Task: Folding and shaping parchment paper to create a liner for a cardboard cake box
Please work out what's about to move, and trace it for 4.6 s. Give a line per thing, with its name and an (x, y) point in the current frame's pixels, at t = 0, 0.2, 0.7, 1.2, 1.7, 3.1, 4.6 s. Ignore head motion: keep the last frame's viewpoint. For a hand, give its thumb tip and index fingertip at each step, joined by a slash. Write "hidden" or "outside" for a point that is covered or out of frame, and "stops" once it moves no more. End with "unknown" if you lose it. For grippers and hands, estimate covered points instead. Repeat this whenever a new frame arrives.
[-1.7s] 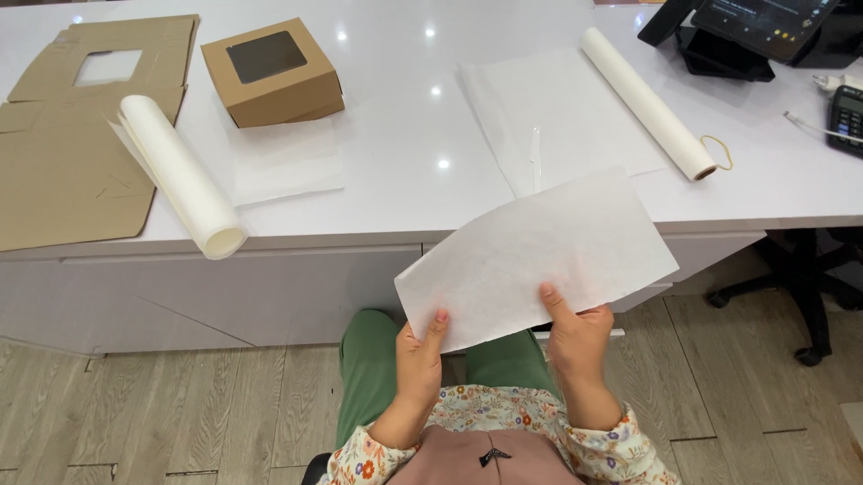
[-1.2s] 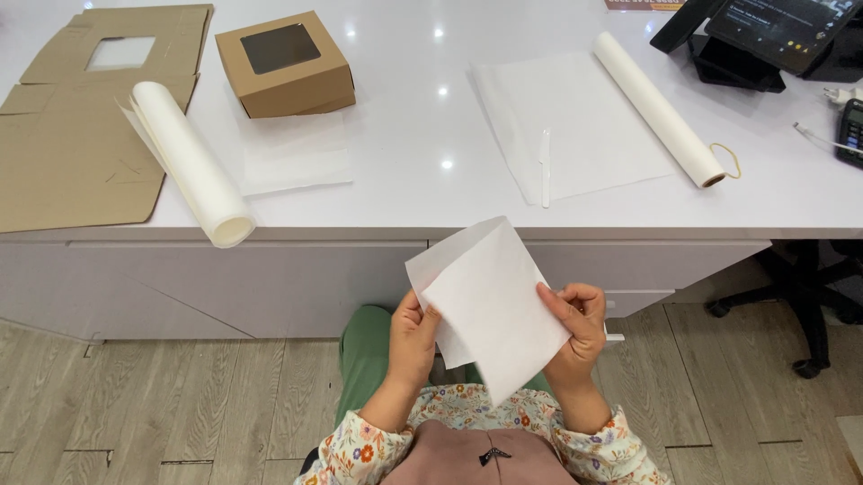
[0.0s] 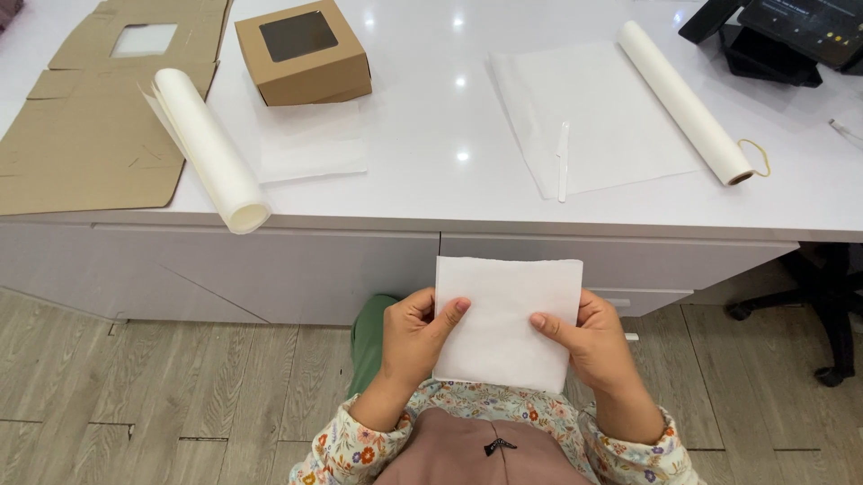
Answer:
small white parchment sheet: (506, 321) (506, 321) (504, 325) (502, 328) (496, 323) (481, 318) (467, 248)
left hand: (465, 301)/(454, 315) (458, 301)/(450, 320) (452, 301)/(446, 324) (451, 304)/(446, 323) (465, 309)/(442, 266) (471, 280)/(471, 283) (428, 277)/(428, 267)
right hand: (523, 316)/(535, 299) (518, 316)/(534, 303) (517, 319)/(531, 308) (563, 291)/(559, 292) (541, 307)/(531, 308) (529, 323)/(525, 290) (567, 237)/(547, 236)

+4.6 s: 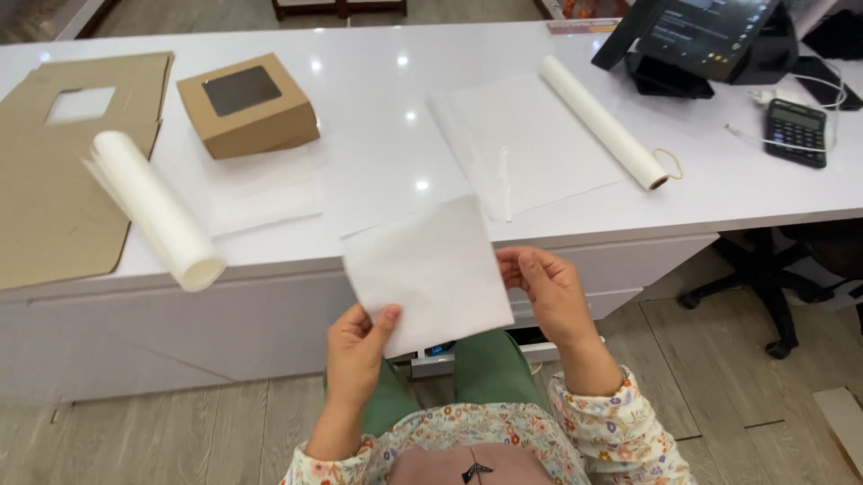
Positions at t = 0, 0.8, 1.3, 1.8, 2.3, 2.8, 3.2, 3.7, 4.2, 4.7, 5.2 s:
small white parchment sheet: (427, 275) (381, 155) (386, 161) (405, 164) (447, 184) (437, 187) (437, 192) (434, 206) (386, 234) (354, 251) (364, 241)
white plastic knife: (506, 185) (499, 189) (521, 181) (522, 213) (530, 208) (522, 207) (522, 210) hidden hidden hidden hidden
left hand: (393, 308)/(393, 298) (364, 196)/(365, 189) (371, 198)/(373, 191) (385, 202)/(389, 196) (413, 229)/(418, 227) (419, 233)/(415, 230) (416, 239)/(414, 236) (415, 253)/(413, 244) (445, 329)/(464, 279) (427, 255)/(455, 278) (429, 254)/(432, 250)
right hand: (517, 252)/(500, 254) (514, 195)/(502, 193) (530, 205)/(531, 207) (549, 236)/(538, 216) (547, 223)/(540, 217) (535, 218)/(528, 219) (533, 217)/(525, 224) (528, 219)/(513, 224) (478, 253)/(468, 237) (457, 267)/(450, 272) (461, 264)/(446, 277)

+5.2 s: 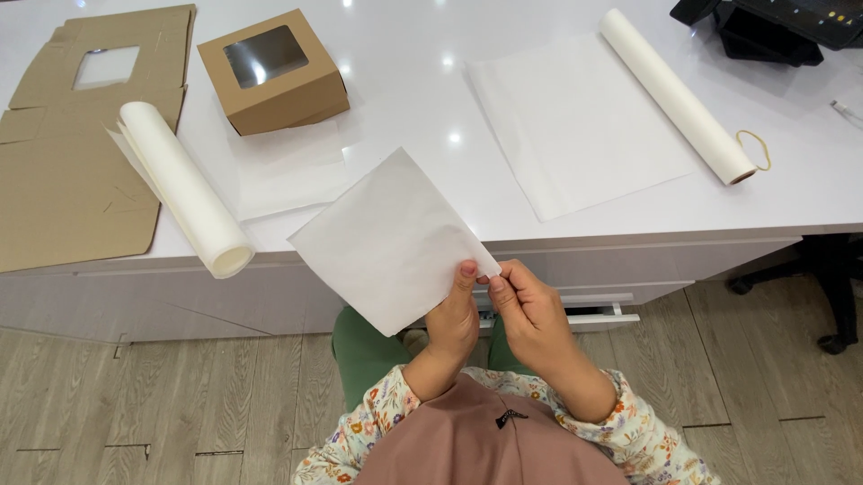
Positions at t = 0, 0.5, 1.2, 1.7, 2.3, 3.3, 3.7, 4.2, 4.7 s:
small white parchment sheet: (392, 242) (405, 247) (402, 264) (405, 267) (403, 275) (393, 287) (399, 292) (424, 295) (482, 244)
white plastic knife: hidden hidden (514, 273) (521, 281) (526, 280) (528, 290) (527, 293) hidden hidden
left hand: (463, 259)/(466, 256) (472, 269)/(464, 246) (469, 299)/(459, 267) (474, 313)/(467, 274) (469, 316)/(445, 266) (464, 319)/(429, 261) (470, 325)/(431, 262) (491, 336)/(491, 294) (387, 311)/(378, 227)
right hand: (497, 275)/(480, 286) (503, 279)/(488, 294) (536, 299)/(521, 303) (544, 306)/(528, 312) (553, 309)/(538, 313) (557, 317)/(543, 324) (554, 318)/(539, 324) (520, 303)/(508, 277) (552, 316)/(543, 284)

